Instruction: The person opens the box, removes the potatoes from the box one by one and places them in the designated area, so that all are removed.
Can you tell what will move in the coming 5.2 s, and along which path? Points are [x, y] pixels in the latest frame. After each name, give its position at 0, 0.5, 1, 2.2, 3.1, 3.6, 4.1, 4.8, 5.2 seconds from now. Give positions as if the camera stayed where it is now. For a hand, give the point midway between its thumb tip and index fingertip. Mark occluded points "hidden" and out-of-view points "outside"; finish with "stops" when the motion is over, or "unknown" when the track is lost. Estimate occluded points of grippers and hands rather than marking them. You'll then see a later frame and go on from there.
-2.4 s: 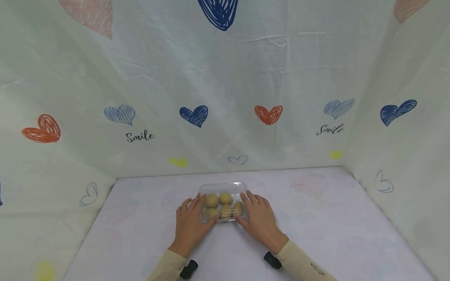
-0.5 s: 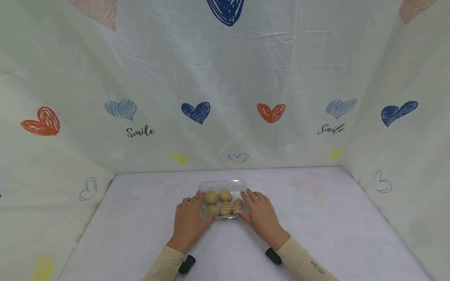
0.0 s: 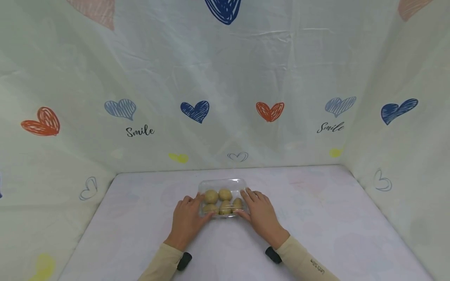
clear plastic box's hinged lid: [223, 194] [223, 195] [223, 195] [223, 193] [224, 187] [224, 183] [223, 173] [223, 164] [223, 163]
left hand: [206, 206] [205, 208] [204, 208] [201, 208] [196, 205] stops

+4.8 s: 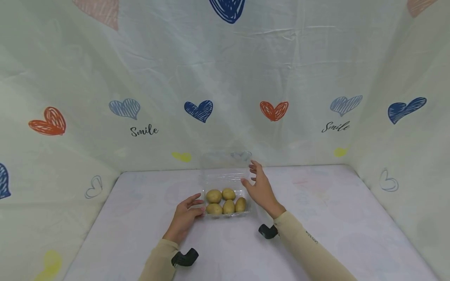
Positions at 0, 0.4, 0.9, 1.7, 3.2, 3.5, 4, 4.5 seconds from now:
right hand: [245, 171] [246, 177] [246, 182] [239, 192] [237, 207] [237, 208] [235, 203] [236, 201]

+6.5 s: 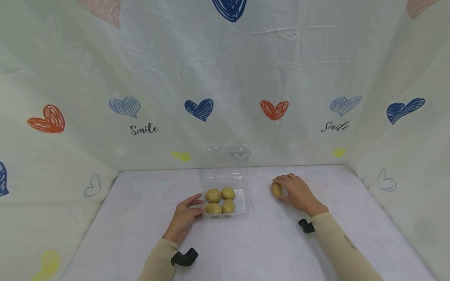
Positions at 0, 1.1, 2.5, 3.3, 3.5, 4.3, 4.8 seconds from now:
right hand: [275, 191] [276, 191] [231, 199] [225, 197] [225, 198] [229, 195] [233, 195]

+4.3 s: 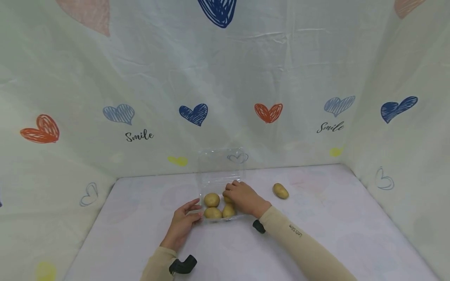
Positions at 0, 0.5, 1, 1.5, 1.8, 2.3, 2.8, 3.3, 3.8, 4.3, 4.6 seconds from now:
small yellow potato: [229, 197] [231, 198] [233, 200] [234, 198] [238, 196] [260, 194] [282, 191] [294, 188] stops
right hand: [227, 199] [231, 199] [231, 200] [230, 201] [236, 201] [256, 199] [282, 194] [292, 191] [291, 191] stops

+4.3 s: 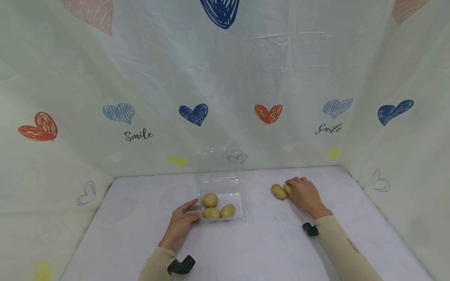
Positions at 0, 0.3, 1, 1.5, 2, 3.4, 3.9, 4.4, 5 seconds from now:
right hand: [287, 192] [286, 192] [287, 193] [273, 191] [242, 203] [223, 214] [226, 213] [224, 212] [224, 210]

